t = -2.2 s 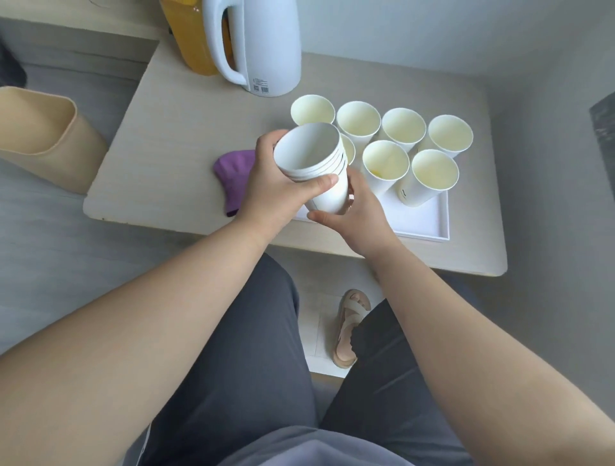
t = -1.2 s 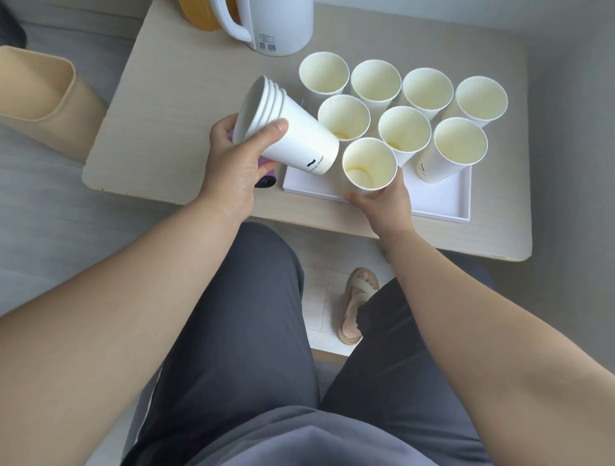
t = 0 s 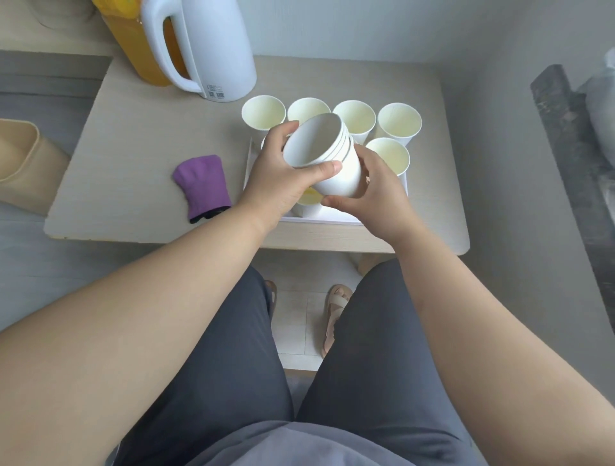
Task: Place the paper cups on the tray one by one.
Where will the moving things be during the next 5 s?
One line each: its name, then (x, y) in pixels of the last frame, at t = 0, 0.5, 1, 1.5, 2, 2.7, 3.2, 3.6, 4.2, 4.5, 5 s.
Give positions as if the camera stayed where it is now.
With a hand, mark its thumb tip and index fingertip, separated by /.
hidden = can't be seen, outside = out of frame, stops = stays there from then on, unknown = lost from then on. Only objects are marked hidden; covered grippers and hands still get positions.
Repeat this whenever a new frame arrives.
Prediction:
stack of white paper cups: (324, 152) (332, 128) (315, 134) (316, 141) (336, 143) (348, 127) (337, 135) (301, 119) (267, 113) (262, 115) (268, 117)
white paper cup: (341, 187) (365, 176) (368, 191) (363, 192) stops
white paper cup: (390, 157) (390, 157) (390, 157) (390, 157) (390, 157) (389, 156) (392, 155) (381, 141) stops
white paper cup: (342, 154) (342, 154) (342, 154) (342, 154) (342, 154) (342, 154) (342, 154) (342, 154) (330, 153) stops
left hand: (342, 161)/(301, 123) (298, 117)/(293, 120) (279, 133)/(277, 134) (283, 140)/(273, 139) (301, 145)/(292, 143) (298, 142)/(288, 139) (297, 145)/(282, 143) (272, 124)/(249, 130) (256, 128)/(236, 136) stops
right hand: (321, 199)/(340, 148) (349, 205)/(372, 167) (345, 213)/(365, 189) (344, 215)/(364, 190) (399, 212)/(412, 190) (375, 178)/(398, 155) (378, 181)/(400, 155) (372, 151)/(385, 126) (328, 172)/(324, 126) (323, 168)/(323, 124) (325, 169)/(324, 121)

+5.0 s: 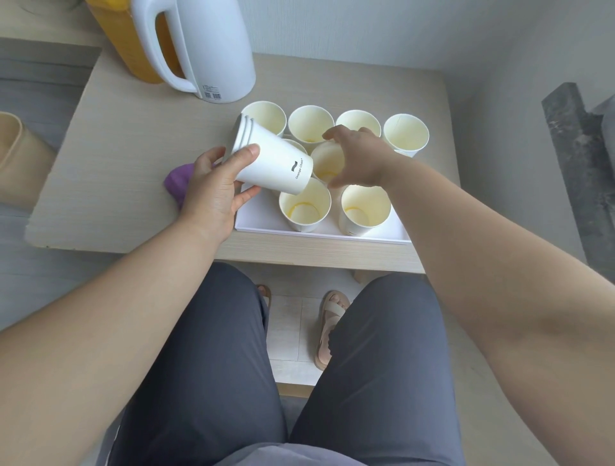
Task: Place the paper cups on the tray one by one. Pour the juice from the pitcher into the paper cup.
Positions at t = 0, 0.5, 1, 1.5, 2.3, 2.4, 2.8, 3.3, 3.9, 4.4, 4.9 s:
stack of white paper cups: (271, 157) (275, 156) (279, 153) (264, 42) (257, 12) (255, 16) (260, 20) stops
white kettle pitcher: (207, 45) (207, 45) (207, 45) (207, 45) (207, 45) (207, 45) (207, 45) (211, 40) (209, 61) (167, 94) (146, 105)
left hand: (255, 148)/(233, 149) (259, 150)/(235, 148) (268, 147)/(240, 144) (231, 65)/(230, 73) (234, 137)/(208, 112) (235, 138)/(208, 113) (236, 139)/(210, 114) (172, 26)/(144, 10) (175, 41)/(164, 35) (102, 58)/(88, 39) (44, 50)/(8, 24)
right hand: (327, 184)/(327, 132) (333, 185)/(330, 134) (332, 159)/(329, 124) (275, 113)/(284, 85) (268, 62)/(289, 47) (265, 64)/(288, 48) (276, 71)/(309, 55) outside (190, 15)/outside (152, 11)/(166, 6) (113, 6)/outside

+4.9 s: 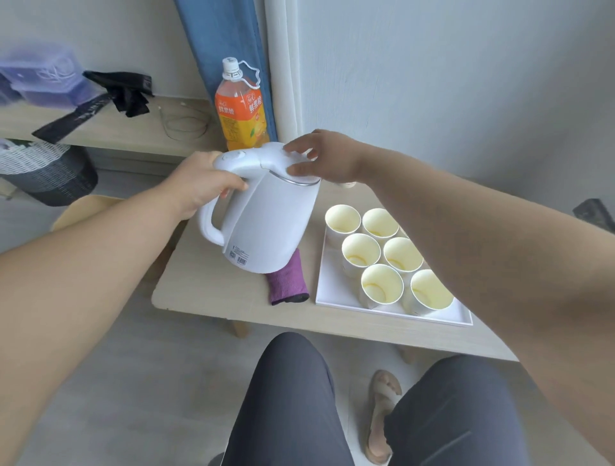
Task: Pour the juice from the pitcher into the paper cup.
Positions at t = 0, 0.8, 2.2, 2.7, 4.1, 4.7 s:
white kettle pitcher: (266, 209) (283, 220) (283, 220) (277, 218) (272, 207) (271, 206)
left hand: (242, 189)/(234, 180) (277, 191)/(270, 183) (286, 189)/(278, 180) (284, 183)/(274, 176) (284, 171)/(271, 162) (283, 169)/(271, 159)
right hand: (288, 169)/(285, 148) (322, 185)/(318, 165) (328, 189)/(323, 171) (325, 184)/(321, 166) (324, 171)/(321, 153) (324, 169)/(320, 151)

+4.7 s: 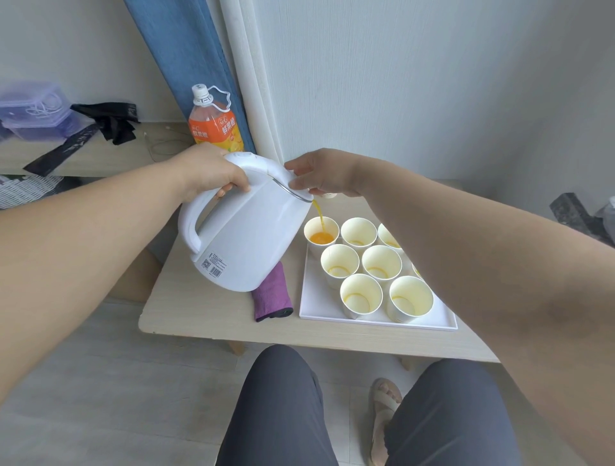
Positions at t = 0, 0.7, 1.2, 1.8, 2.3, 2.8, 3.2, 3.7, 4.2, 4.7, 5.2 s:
white kettle pitcher: (247, 224) (245, 224) (243, 224) (242, 221) (242, 218) (240, 217) (239, 217) (242, 219) (253, 227) (269, 226) (283, 209)
left hand: (246, 190)/(231, 182) (243, 191)/(227, 184) (239, 191)/(227, 182) (234, 186)/(226, 178) (235, 183)/(229, 174) (235, 182)/(230, 172) (235, 182)/(227, 173) (237, 184)/(231, 175) (248, 196)/(239, 186) (260, 202)/(252, 194) (272, 179)/(269, 168)
right hand: (289, 187)/(286, 168) (285, 187)/(284, 168) (283, 186)/(283, 168) (283, 184)/(283, 165) (282, 182)/(282, 164) (280, 179)/(280, 163) (278, 181)/(278, 165) (281, 182)/(281, 167) (289, 194)/(290, 177) (300, 192)/(299, 176) (318, 171)/(316, 156)

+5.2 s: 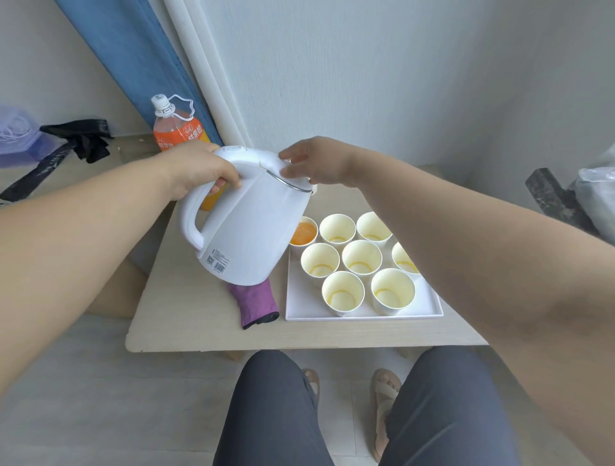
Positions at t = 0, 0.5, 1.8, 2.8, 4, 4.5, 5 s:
white kettle pitcher: (250, 216) (272, 220) (265, 224) (257, 221) stops
left hand: (234, 186)/(229, 175) (264, 190)/(258, 179) (262, 192)/(258, 182) (254, 187)/(246, 178) (258, 188)/(253, 178) stops
right hand: (280, 173)/(279, 157) (304, 179)/(302, 166) (304, 185)/(300, 174) (298, 179)/(295, 165) stops

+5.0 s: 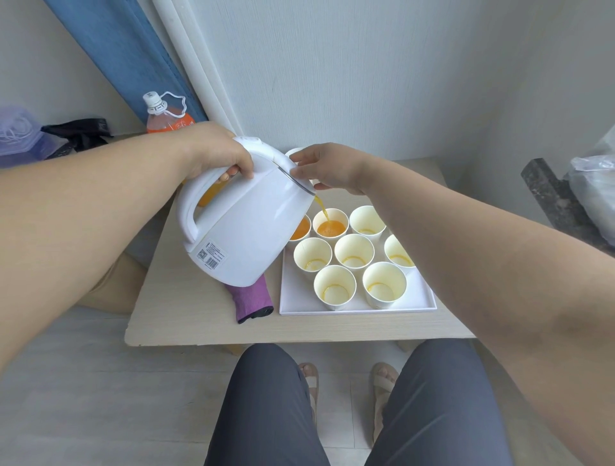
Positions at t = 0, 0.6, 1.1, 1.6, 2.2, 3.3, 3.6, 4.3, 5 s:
white kettle pitcher: (246, 213) (245, 212) (245, 211) (244, 210) (244, 209) (257, 227) (250, 238) (241, 267) (234, 271)
left hand: (246, 179)/(237, 169) (247, 178)/(235, 170) (252, 179)/(236, 171) (248, 175)/(235, 168) (249, 175)/(235, 168) (245, 201)/(240, 190) (238, 210)/(234, 202) (241, 238)/(231, 228) (238, 239)/(228, 232)
right hand: (288, 171)/(286, 161) (289, 170)/(288, 158) (289, 170)/(288, 158) (289, 168)/(288, 156) (290, 168)/(289, 157) (290, 186)/(290, 168) (286, 201)/(285, 180) (299, 231)/(280, 221) (294, 241)/(271, 226)

